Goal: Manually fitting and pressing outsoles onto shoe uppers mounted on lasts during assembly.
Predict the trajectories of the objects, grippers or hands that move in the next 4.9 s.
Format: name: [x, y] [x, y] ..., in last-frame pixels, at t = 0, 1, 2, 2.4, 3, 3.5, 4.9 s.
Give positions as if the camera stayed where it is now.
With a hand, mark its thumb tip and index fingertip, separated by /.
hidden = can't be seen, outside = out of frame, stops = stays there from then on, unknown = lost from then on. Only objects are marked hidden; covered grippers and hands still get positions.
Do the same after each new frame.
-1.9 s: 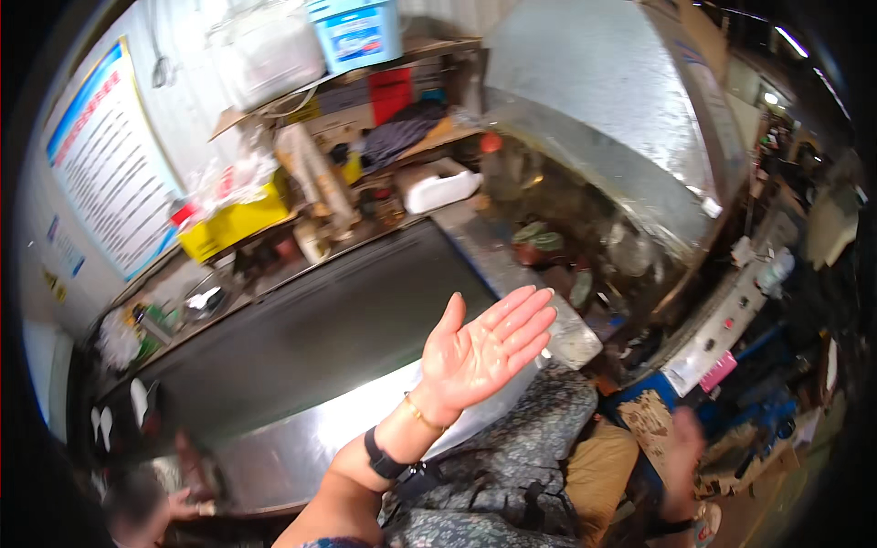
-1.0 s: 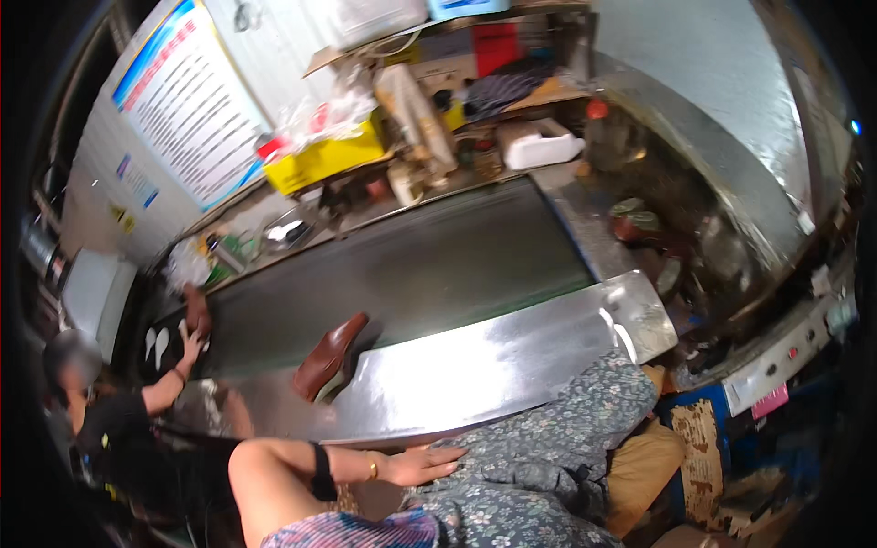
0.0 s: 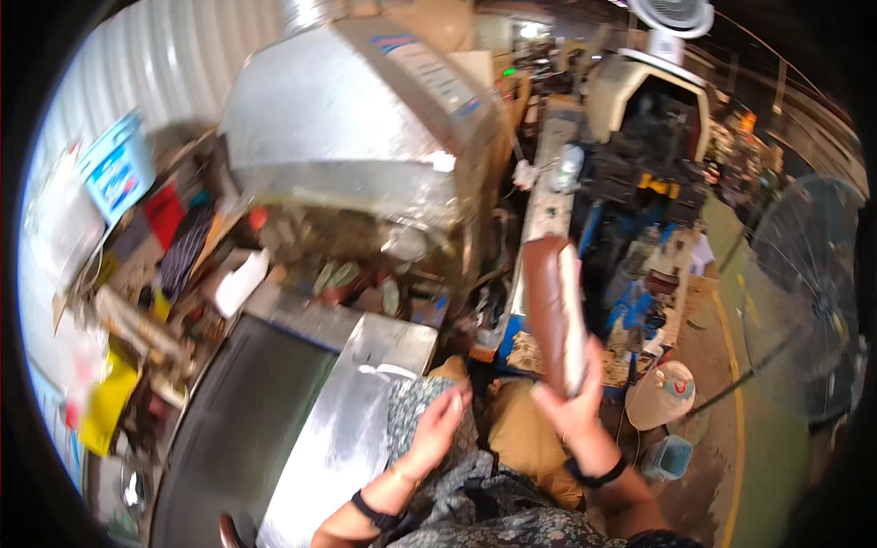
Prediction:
brown leather shoe on a green last: [554, 312] [430, 296] [414, 302] stops
brown leather shoe on a green last: [230, 532] outside [426, 415] [473, 477] [404, 406] [440, 399] [402, 406]
left hand: [457, 401]/[464, 385] outside/[225, 541] [461, 471]/[452, 392] [484, 493]/[480, 442] [441, 419]/[425, 397] [446, 414]/[433, 394] [412, 430]/[418, 424]
right hand: [538, 392]/[589, 344] [430, 309]/[441, 293] [480, 452]/[472, 413] [505, 500]/[491, 475] [481, 406]/[465, 425] [455, 428]/[467, 424] [443, 421]/[449, 400]

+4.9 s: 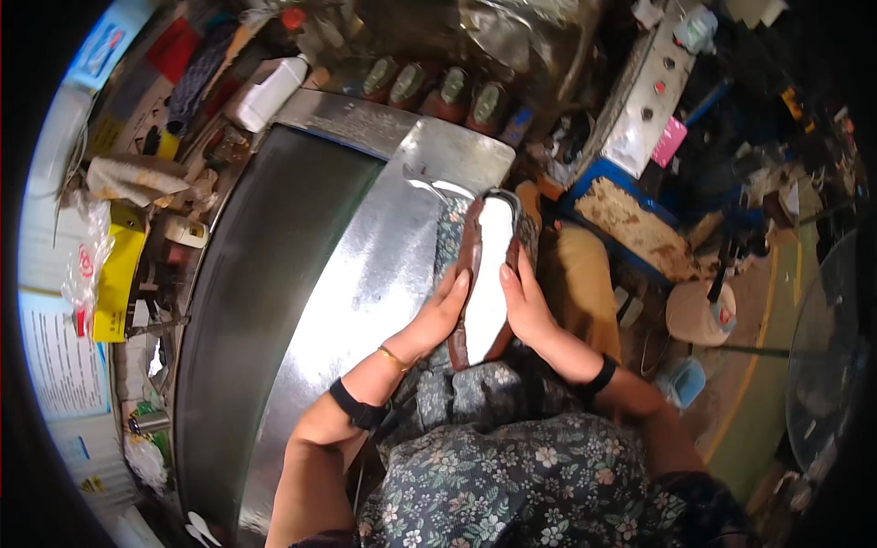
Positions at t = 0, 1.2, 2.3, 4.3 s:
brown leather shoe on a green last: [484, 281] [535, 308] [494, 306] [515, 294]
left hand: [463, 275]/[470, 265] [488, 250]/[524, 263] [487, 325]/[457, 300] [473, 256]/[500, 257]
right hand: [504, 269]/[514, 240] [542, 330]/[548, 282] [496, 316]/[517, 278] [535, 296]/[536, 270]

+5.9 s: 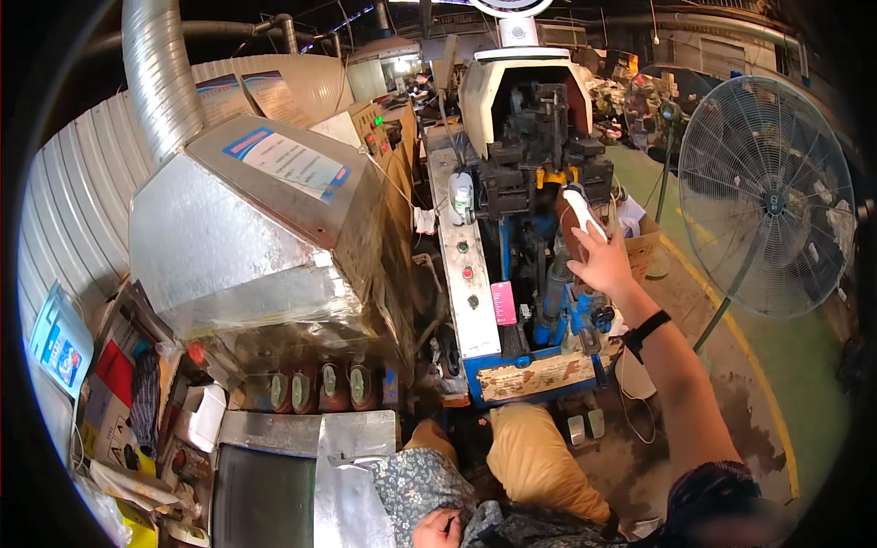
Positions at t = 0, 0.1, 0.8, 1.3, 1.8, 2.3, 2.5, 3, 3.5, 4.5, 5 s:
brown leather shoe on a green last: hidden hidden hidden hidden outside [403, 524] [389, 520] [387, 519] [419, 513] [418, 510] [410, 522]
left hand: [456, 519]/[457, 515] [458, 518]/[459, 515] outside unknown

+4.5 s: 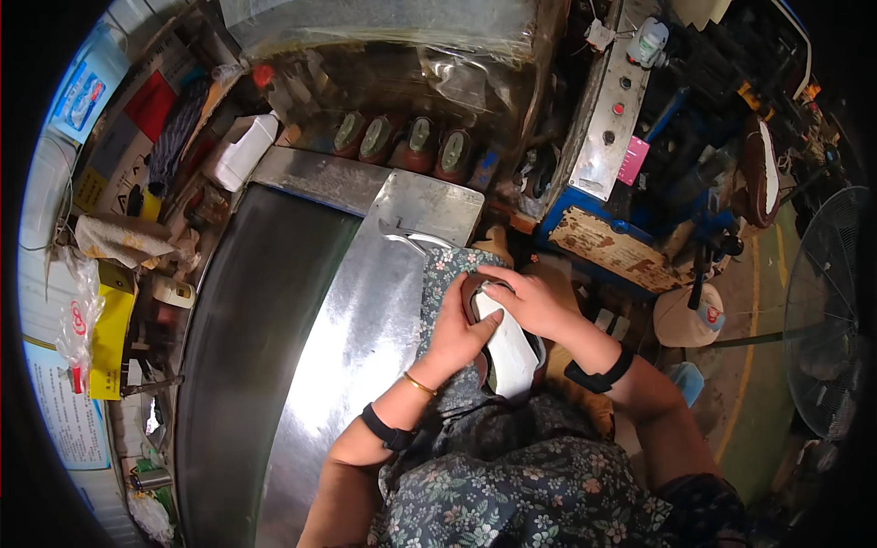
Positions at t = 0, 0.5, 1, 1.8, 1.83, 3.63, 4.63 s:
brown leather shoe on a green last: [504, 337] [481, 349] [492, 340] [511, 354] [512, 350] [497, 336] [492, 338]
left hand: [499, 318]/[466, 275] [477, 317]/[461, 277] [476, 313]/[462, 280] [475, 312]/[459, 279] [475, 310]/[459, 277] [485, 316]/[495, 305] [487, 320]/[492, 309]
right hand: [490, 296]/[484, 270] [532, 344]/[521, 343] [491, 323]/[502, 316] [486, 331]/[496, 326] [484, 330]/[494, 324] [539, 307]/[532, 308] [519, 310]/[520, 301]

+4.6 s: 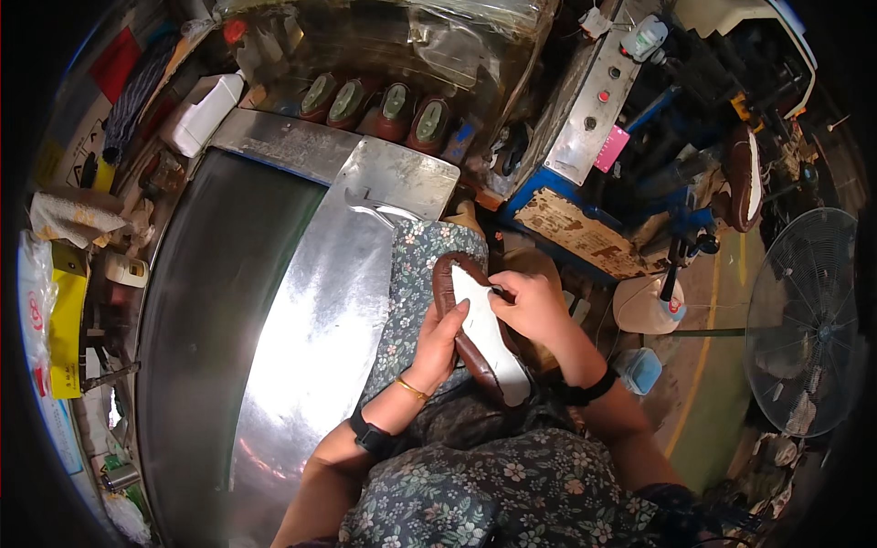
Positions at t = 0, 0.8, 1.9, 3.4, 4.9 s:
brown leather shoe on a green last: [481, 330] [469, 333] [470, 332] [464, 337] [460, 334]
left hand: [462, 305]/[466, 292] [434, 296]/[453, 291] [439, 295]/[455, 289] [451, 295]/[453, 277] [441, 281]/[452, 278]
right hand: [495, 295]/[496, 285] [467, 274]/[478, 292] [462, 280]/[460, 282] [472, 323]/[481, 292] [462, 297]/[463, 290]

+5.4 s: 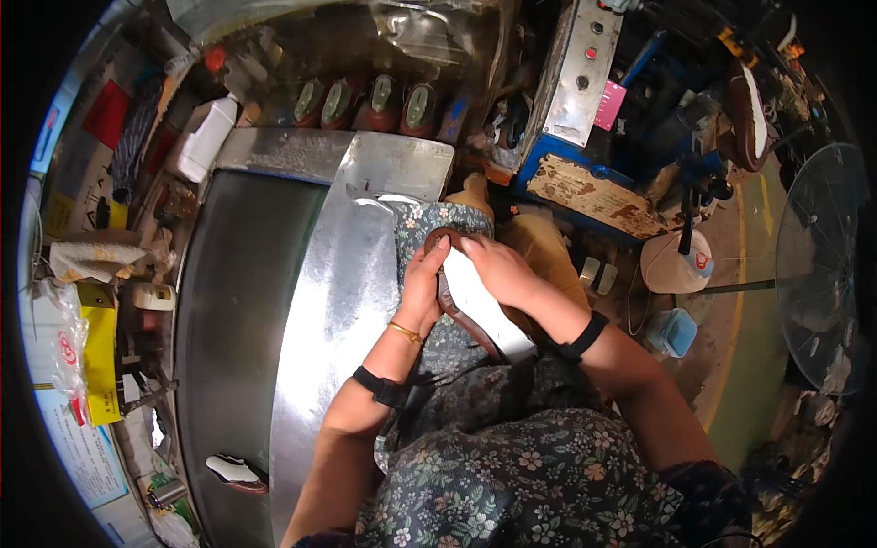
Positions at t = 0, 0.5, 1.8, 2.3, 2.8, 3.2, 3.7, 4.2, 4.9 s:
brown leather shoe on a green last: [747, 115] [747, 115] [747, 115] [747, 115] [747, 115] [747, 115] [742, 95] [446, 264] [477, 122]
brown leather shoe on a green last: [476, 297] [469, 308] [435, 328] [435, 334] [439, 332] [453, 325] [343, 268] [338, 275] [338, 263]
left hand: [445, 241]/[453, 237] [424, 258]/[440, 250] [442, 352]/[416, 294] [433, 353]/[418, 307] [430, 353]/[413, 303] [411, 357]/[380, 323] [389, 351]/[369, 313] [379, 227]/[417, 208] [376, 287]/[322, 258]
right hand: [465, 249]/[478, 244] [458, 306]/[463, 254] [456, 355]/[446, 297] [457, 360]/[446, 306] [463, 362]/[446, 304] [522, 323]/[511, 256] [726, 125]/[755, 109] [519, 355]/[526, 241] [480, 138]/[496, 114]

